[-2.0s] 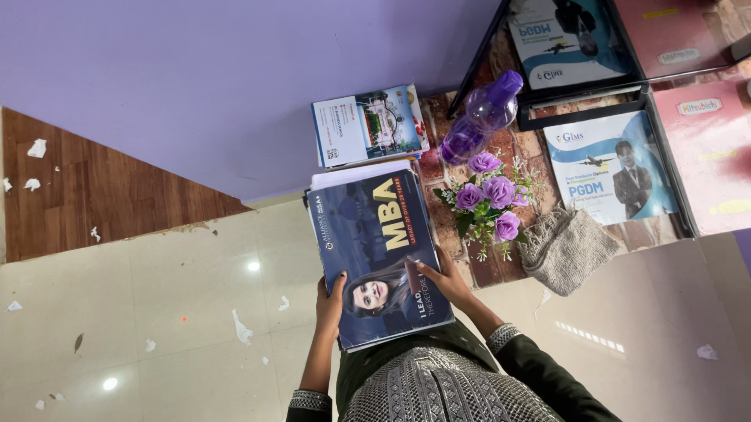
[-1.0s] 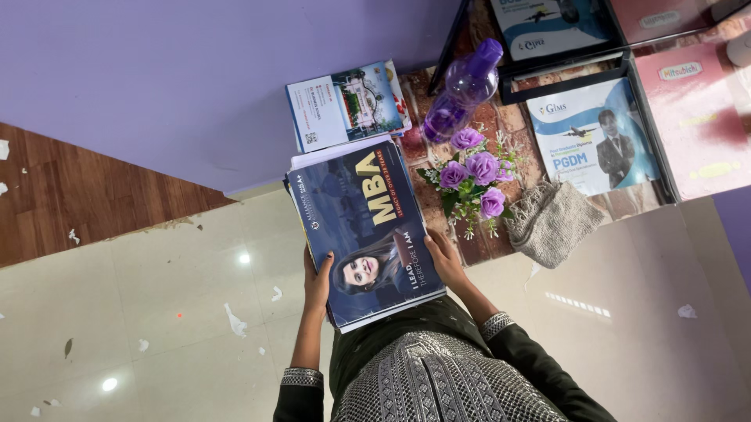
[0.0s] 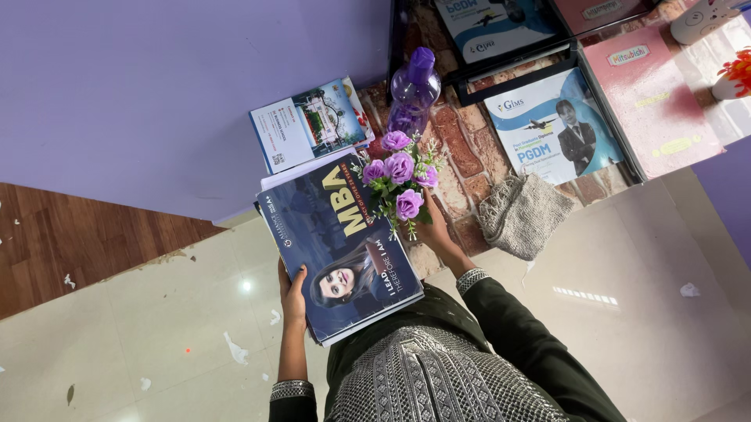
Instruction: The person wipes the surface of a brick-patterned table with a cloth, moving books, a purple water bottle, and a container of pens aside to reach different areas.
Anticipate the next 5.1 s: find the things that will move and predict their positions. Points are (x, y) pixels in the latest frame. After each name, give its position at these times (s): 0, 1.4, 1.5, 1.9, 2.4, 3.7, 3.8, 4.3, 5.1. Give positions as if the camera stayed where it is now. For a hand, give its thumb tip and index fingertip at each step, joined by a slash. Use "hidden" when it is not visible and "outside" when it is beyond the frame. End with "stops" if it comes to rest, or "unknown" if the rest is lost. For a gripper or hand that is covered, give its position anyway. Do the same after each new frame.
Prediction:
beige knitted cloth: (523, 216) (523, 216) (523, 216) (523, 216) (523, 216) (457, 205) (461, 214) (468, 157) (489, 216)
purple water bottle: (413, 96) (413, 96) (432, 98) (414, 90) (406, 98) stops
right hand: (419, 219)/(426, 185) (444, 137)/(447, 111) (440, 145)/(439, 105) (427, 131)/(430, 101) (465, 159)/(461, 149) (427, 223)/(437, 187) (435, 234)/(443, 200) (453, 169)/(453, 137) (476, 213)/(487, 193)

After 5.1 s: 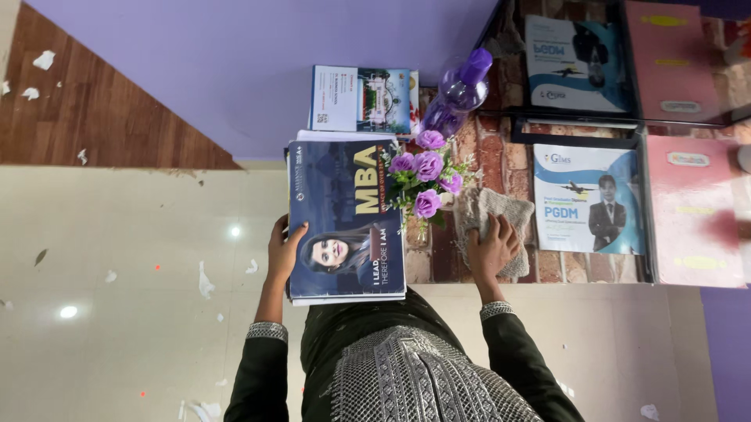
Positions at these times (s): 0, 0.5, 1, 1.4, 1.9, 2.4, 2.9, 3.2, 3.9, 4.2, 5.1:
beige knitted cloth: (493, 231) (461, 271) (405, 293) (467, 283) (413, 297) (490, 294) (476, 297) (471, 292) (465, 299) stops
stack of MBA brochures: (346, 218) (326, 305) (326, 305) (326, 305) (326, 305) (326, 305) (326, 305) (337, 273) (319, 277) (321, 281) (326, 275)
left hand: (305, 223)/(292, 213) (325, 286)/(301, 269) (342, 311)/(327, 286) (345, 314)/(330, 290) (342, 318)/(328, 295) (350, 314)/(340, 295) (241, 307)/(233, 316) (254, 283)/(270, 286) (274, 248)/(277, 241) (273, 252)/(274, 242) (272, 261)/(272, 251)
right hand: (475, 229)/(491, 213) (447, 287)/(446, 260) (376, 313)/(377, 285) (444, 289)/(456, 268) (389, 314)/(388, 287) (471, 296)/(480, 279) (468, 305)/(467, 285) (467, 300)/(468, 282) (463, 302)/(469, 285) (463, 309)/(468, 293) (457, 314)/(462, 296)

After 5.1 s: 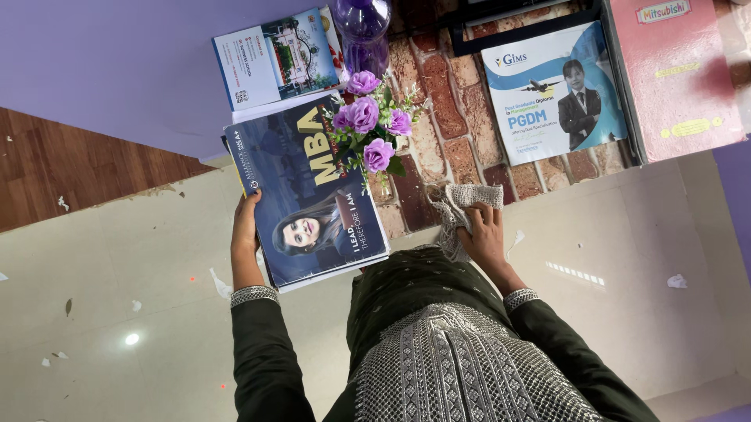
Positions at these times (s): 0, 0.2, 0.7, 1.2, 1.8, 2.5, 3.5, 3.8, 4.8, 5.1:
beige knitted cloth: (467, 213) (466, 213) (466, 217) (422, 236) (411, 241) (407, 167) (507, 195) (501, 194) (575, 168) (563, 125)
stack of MBA brochures: (305, 191) (307, 190) (314, 187) (323, 172) (310, 179) (296, 172) (280, 191) stops
blue and white PGDM brochure: (553, 94) (553, 94) (553, 94) (553, 94) (553, 94) (553, 94) (553, 94) (544, 93) (526, 115) (495, 137)
left hand: (257, 193)/(257, 184) (257, 191)/(258, 181) (258, 186)/(263, 174) (277, 197)/(263, 181) (260, 202)/(258, 186) (243, 201)/(243, 185) (432, 207)/(425, 187) (474, 171)/(479, 148) (449, 207)/(443, 198) (431, 229)/(417, 215)
right hand: (462, 229)/(467, 210) (461, 229)/(466, 210) (461, 232)/(465, 212) (410, 230)/(406, 209) (396, 236)/(400, 221) (377, 193)/(370, 173) (488, 212)/(490, 194) (490, 216)/(488, 195) (589, 165)/(599, 155) (549, 113)/(559, 99)

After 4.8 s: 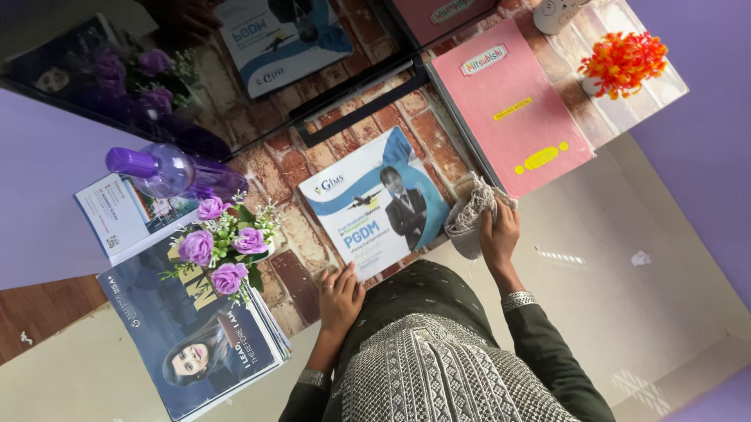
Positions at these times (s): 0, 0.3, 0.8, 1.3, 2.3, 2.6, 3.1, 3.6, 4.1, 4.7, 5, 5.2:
beige knitted cloth: (475, 215) (450, 176) (321, 158) (426, 99) (408, 149) (338, 199) (416, 182) (287, 230) (386, 154) (356, 282) (426, 236) (467, 265)
blue and white PGDM brochure: (375, 204) (354, 233) (343, 231) (349, 218) (305, 193) (300, 172) (294, 185) (281, 182) (299, 180) (336, 185) (345, 195) (345, 201)
left hand: (361, 283)/(354, 275) (349, 307)/(332, 299) (354, 294)/(335, 273) (342, 287)/(331, 272) (299, 280)/(296, 261) (271, 255)/(270, 239) (266, 258)/(269, 248) (249, 268)/(254, 256) (260, 257)/(260, 240) (323, 247)/(322, 230) (337, 263)/(337, 242) (342, 274)/(337, 247)
right hand: (487, 209)/(495, 196) (434, 168)/(439, 152) (301, 184)/(288, 171) (408, 98)/(416, 83) (387, 152)/(395, 127) (314, 217)/(308, 194) (385, 197)/(388, 170) (273, 253)/(259, 238) (363, 158)/(371, 132) (338, 295)/(328, 270) (412, 237)/(416, 217) (472, 265)/(476, 246)

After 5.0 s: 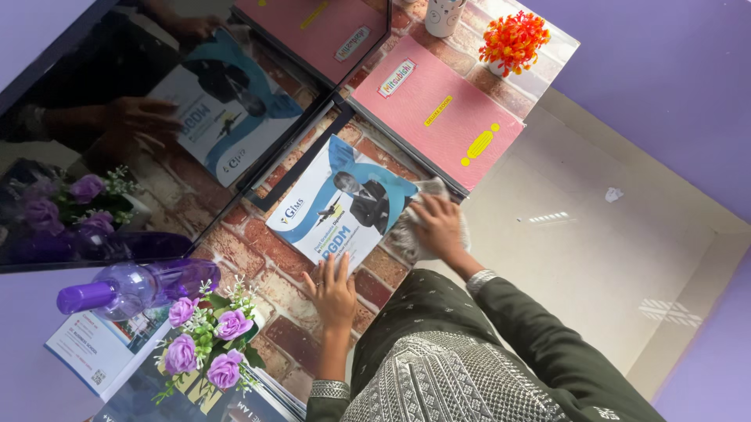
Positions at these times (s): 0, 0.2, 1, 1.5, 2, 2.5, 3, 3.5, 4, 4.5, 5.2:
beige knitted cloth: (427, 220) (475, 236) (576, 96) (662, 17) outside outside outside outside outside outside outside
blue and white PGDM brochure: (340, 207) (342, 214) (447, 65) stops
orange flowers in small pot: (513, 43) (513, 43) (513, 43) (513, 43) (513, 43) (513, 43) outside (670, 9) outside outside outside
left hand: (353, 273)/(347, 253) (362, 282)/(348, 259) (520, 187)/(508, 156) (590, 133)/(571, 94) (626, 102)/(587, 75) (619, 40)/(600, 32) outside outside outside outside outside
right hand: (414, 226)/(412, 206) (479, 233)/(478, 214) (565, 103)/(563, 82) (662, 15)/outside outside outside outside outside outside outside outside

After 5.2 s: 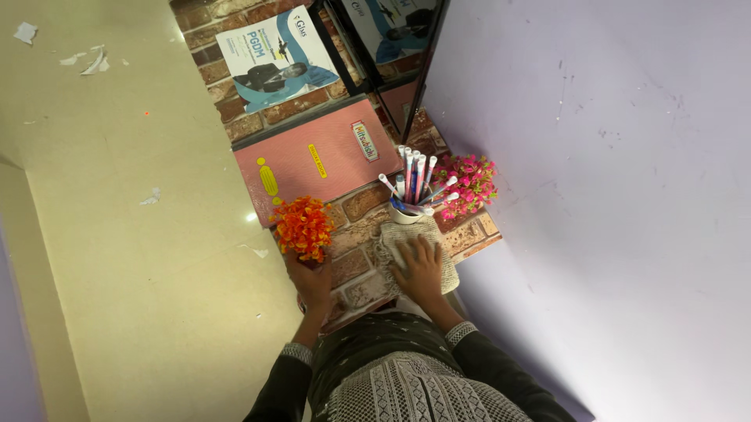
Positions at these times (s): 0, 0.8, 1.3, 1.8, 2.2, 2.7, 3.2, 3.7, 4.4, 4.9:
beige knitted cloth: (417, 258) (420, 260) (393, 196) (437, 239) (460, 239) (459, 236) (469, 238) (463, 249) (453, 213) (416, 164)
white cup of pens: (414, 193) (388, 201) (359, 243) (352, 234) (347, 208) (339, 200) stops
pink flowers in small pot: (464, 185) (464, 185) (464, 185) (464, 185) (464, 185) (464, 185) (465, 174) (470, 185) (425, 228) (390, 237)
left hand: (325, 260)/(307, 252) (406, 219)/(375, 192) (377, 265)/(345, 240) (376, 253)/(347, 227) (375, 225)/(347, 210) (407, 247)/(370, 228) (472, 191)/(457, 170) (468, 201)/(459, 178) (423, 242)/(414, 222) (392, 249)/(380, 232)
right hand: (391, 266)/(397, 241) (396, 277)/(390, 251) (378, 208)/(377, 183) (424, 257)/(420, 231) (444, 244)/(450, 225) (444, 244)/(451, 225) (448, 249)/(455, 228) (444, 252)/(450, 230) (423, 239)/(421, 221) (399, 165)/(404, 142)

